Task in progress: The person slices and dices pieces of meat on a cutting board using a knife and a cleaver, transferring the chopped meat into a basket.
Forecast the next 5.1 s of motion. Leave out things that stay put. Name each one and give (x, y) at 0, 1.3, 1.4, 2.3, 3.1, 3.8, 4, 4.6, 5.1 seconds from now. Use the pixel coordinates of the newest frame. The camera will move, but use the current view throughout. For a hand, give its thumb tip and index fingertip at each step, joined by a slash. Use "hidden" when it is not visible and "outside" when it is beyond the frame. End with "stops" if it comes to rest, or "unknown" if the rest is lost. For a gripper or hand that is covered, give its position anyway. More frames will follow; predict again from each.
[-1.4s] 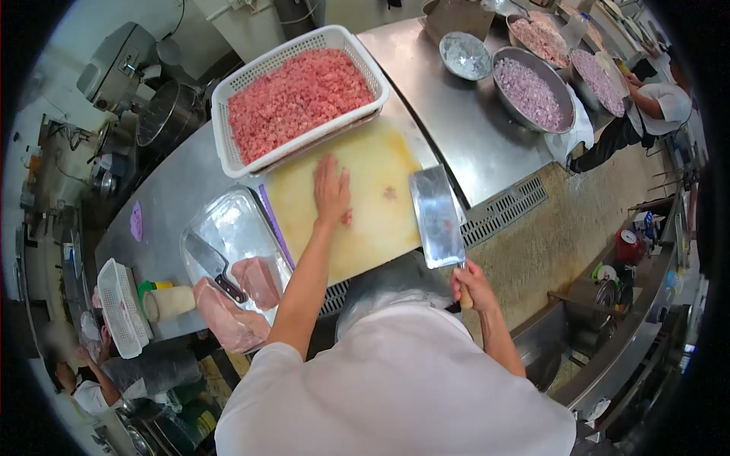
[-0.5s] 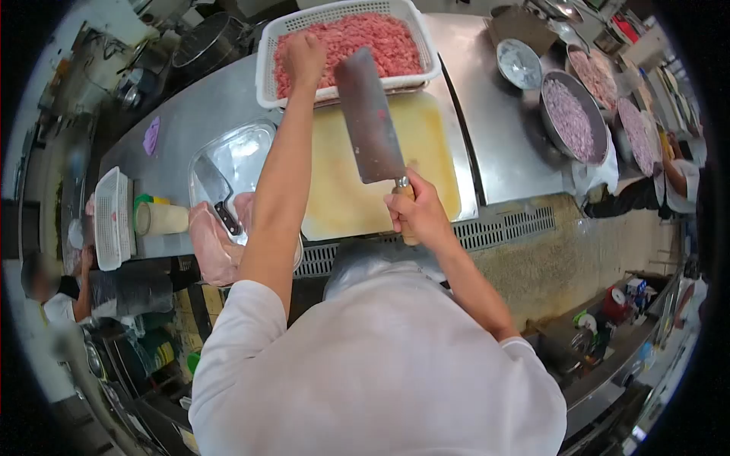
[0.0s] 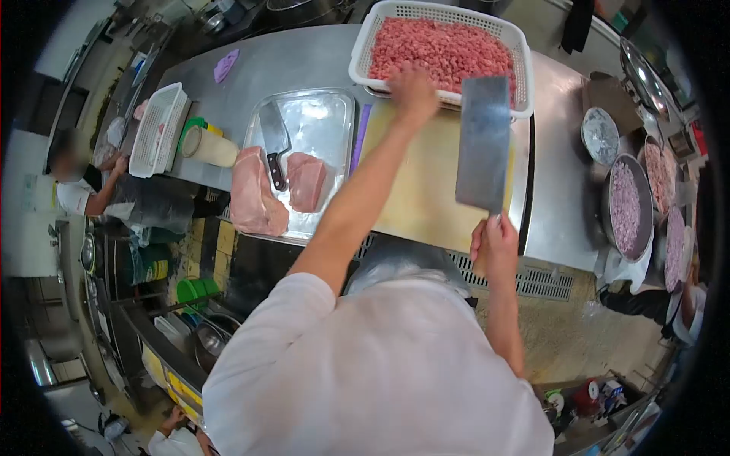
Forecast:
cleaver with wooden handle: (484, 146) (473, 172) (473, 172) (461, 177) (449, 187) (428, 156) (438, 184) (425, 155) (440, 182)
small block of raw meat: (306, 181) (333, 174) (337, 172) (406, 167) (435, 185) (427, 177) (429, 183) (433, 188) (429, 189)
left hand: (435, 88)/(421, 71) (338, 183)/(332, 157) (344, 180)/(334, 153) (397, 153)/(396, 134) (421, 164)/(418, 154) (421, 171)/(421, 158) (419, 172)/(415, 164) (422, 170)/(418, 160) (419, 174)/(421, 160)
right hand: (489, 212)/(481, 221) (468, 226)/(472, 227) (469, 225)/(473, 226) (464, 230)/(462, 228) (461, 240)/(464, 240) (442, 205)/(450, 212) (450, 226)/(458, 234) (432, 207)/(442, 208) (449, 243)/(459, 258)

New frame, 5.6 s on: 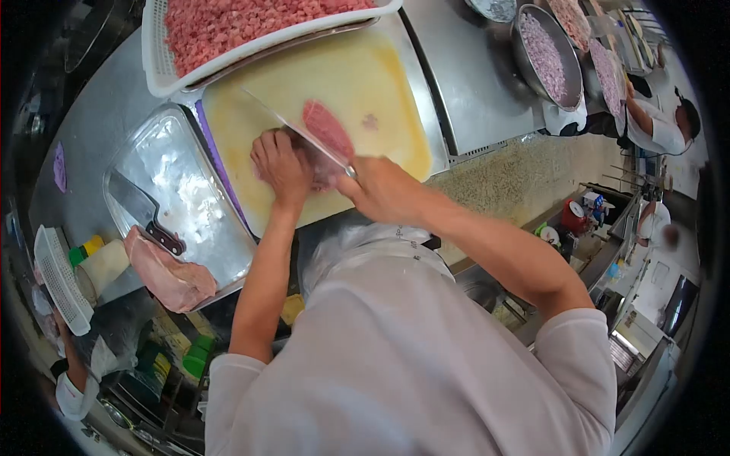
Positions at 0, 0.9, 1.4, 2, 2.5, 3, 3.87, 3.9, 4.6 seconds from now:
cleaver with wooden handle: (301, 132) (298, 148) (300, 148) (322, 169) (316, 166) (344, 182) (304, 174) (304, 173) (332, 188)
small block of raw meat: (318, 163) (316, 170) (311, 168) (291, 173) (292, 171) (295, 168) (291, 157) (292, 158) (294, 166)
left hand: (295, 146)/(287, 137) (290, 152)/(282, 144) (288, 158)/(284, 149) (302, 106)/(286, 113) (285, 122)/(280, 113) (306, 91)/(304, 81) (281, 121)/(270, 122) (281, 123)/(270, 123) (291, 94)/(291, 88)
right hand: (337, 182)/(355, 186) (342, 192)/(360, 191) (343, 195)/(363, 196) (356, 214)/(380, 214) (347, 201)/(361, 194) (404, 242)/(405, 228) (342, 215)/(351, 201) (340, 210)/(348, 196) (396, 245)/(399, 229)

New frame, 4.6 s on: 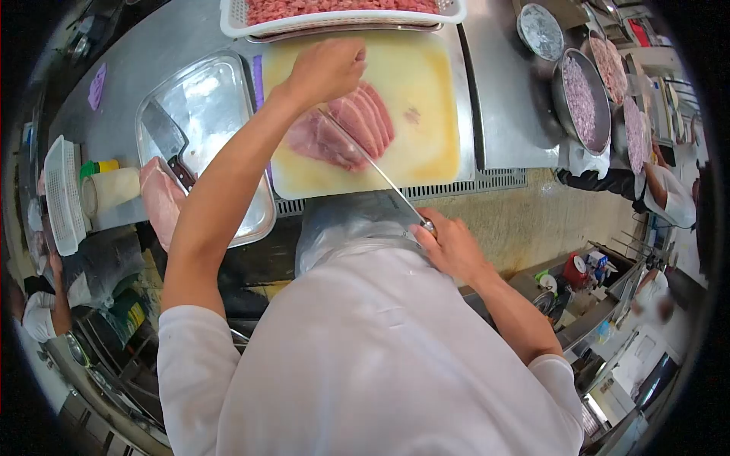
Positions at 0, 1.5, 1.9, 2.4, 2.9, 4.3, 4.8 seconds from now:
cleaver with wooden handle: (368, 161) (387, 174) (365, 163) (338, 156) (355, 152) (348, 117) (341, 107)
small block of raw meat: (339, 131) (339, 130) (348, 130) (344, 118) (343, 127) (371, 112) (372, 110)
left hand: (355, 65)/(355, 61) (338, 89)/(331, 82) (345, 91)/(334, 97) (320, 97)/(309, 99) (310, 162)/(297, 144) (335, 125)/(330, 101) (330, 122)/(328, 104)
right hand: (416, 227)/(420, 216) (440, 240)/(443, 225) (400, 210)/(406, 200) (366, 196)/(374, 183) (399, 204)/(405, 198) (382, 171)/(398, 168) (368, 157)/(379, 150)

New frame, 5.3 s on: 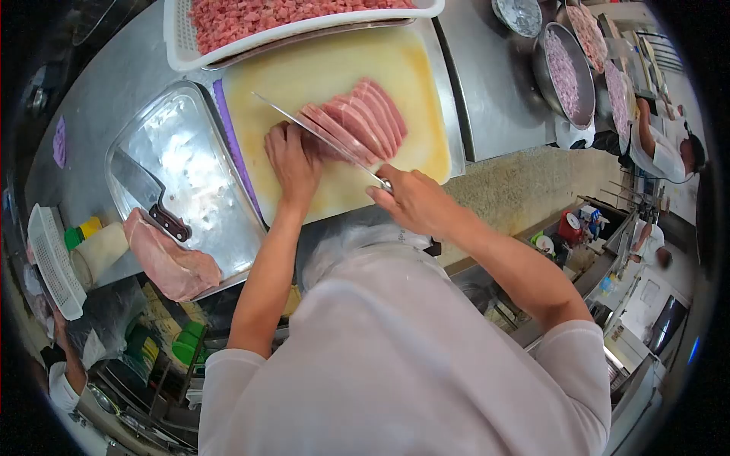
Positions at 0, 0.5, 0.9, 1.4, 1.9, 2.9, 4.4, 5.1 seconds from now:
cleaver with wooden handle: (319, 137) (325, 138) (315, 139) (306, 129) (317, 143) (429, 99) (445, 112) (454, 115)
small block of raw meat: (352, 124) (352, 125) (351, 125) (353, 123) (348, 124) (354, 121) (375, 116) (380, 109)
oval slice of raw meat: hidden hidden hidden hidden hidden hidden (303, 158) (288, 178)
long strips of raw meat: hidden hidden hidden hidden hidden (291, 130) (277, 103) (277, 103)
left hand: (307, 141)/(302, 125) (302, 143)/(300, 127) (299, 149)/(297, 130) (301, 145)/(299, 135) (290, 145)/(289, 138) (326, 118)/(285, 99) (320, 168)/(309, 138) (362, 120)/(395, 93)
right hand: (372, 191)/(381, 180) (367, 190)/(373, 179) (368, 197)/(380, 190) (348, 181)/(360, 171) (370, 204)/(382, 192) (452, 168)/(450, 178) (458, 174)/(459, 175) (451, 173)/(455, 179)

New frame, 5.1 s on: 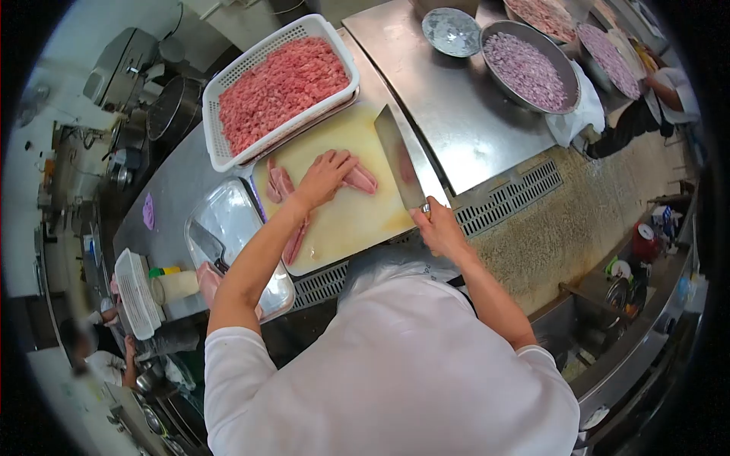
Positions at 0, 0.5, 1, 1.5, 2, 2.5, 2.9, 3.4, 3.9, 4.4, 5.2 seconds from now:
cleaver with wooden handle: (400, 160) (404, 161) (383, 168) (351, 189) (332, 172) (335, 176) (326, 174) (326, 174) (322, 174) (330, 180) (341, 191)
small block of raw meat: (355, 174) (358, 174) (351, 194) stops
left hand: (341, 186)/(357, 159) (342, 178)/(357, 161) (344, 207)/(335, 172) (338, 196)/(335, 177) (342, 194)/(338, 177) (341, 192)/(339, 182) (340, 195)/(335, 186) (336, 193)/(335, 184) (335, 194)/(332, 188) (334, 194)/(334, 189) (336, 198)/(335, 194)
right hand: (412, 210)/(424, 215) (403, 217)/(415, 222) (395, 218)/(408, 216) (382, 235)/(397, 232) (358, 207)/(373, 208) (362, 211)/(379, 211) (352, 211)/(366, 209) (354, 211)/(372, 214) (352, 209)/(365, 208) (357, 220)/(376, 223) (364, 230)/(380, 230)

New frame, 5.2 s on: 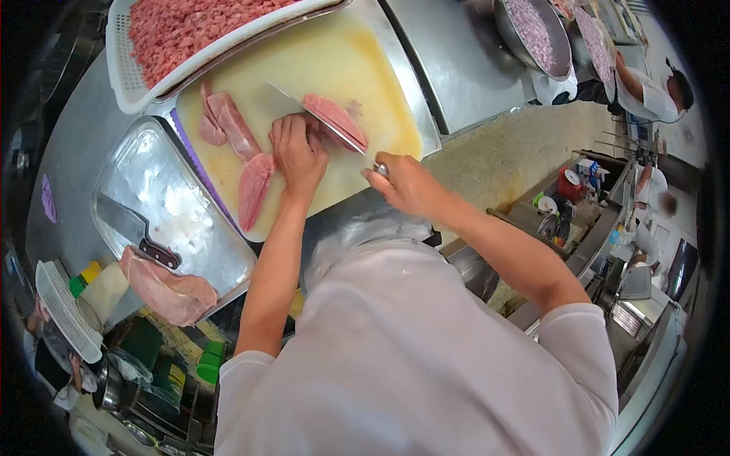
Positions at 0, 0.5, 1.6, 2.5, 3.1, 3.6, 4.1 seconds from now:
cleaver with wooden handle: (324, 124) (383, 101) (362, 109) (322, 95) (314, 87) (329, 94) (321, 103)
left hand: (311, 133)/(312, 127) (353, 117)/(303, 93) (337, 125)/(336, 112) (330, 124)/(328, 113) (330, 125)/(326, 116) (327, 132)/(323, 121) (325, 130)/(321, 122)
right hand: (364, 178)/(378, 175) (419, 166)/(424, 167) (423, 156)/(421, 152) (380, 145)/(384, 141) (368, 133)/(375, 137) (378, 143)/(392, 152) (376, 159)/(383, 162)

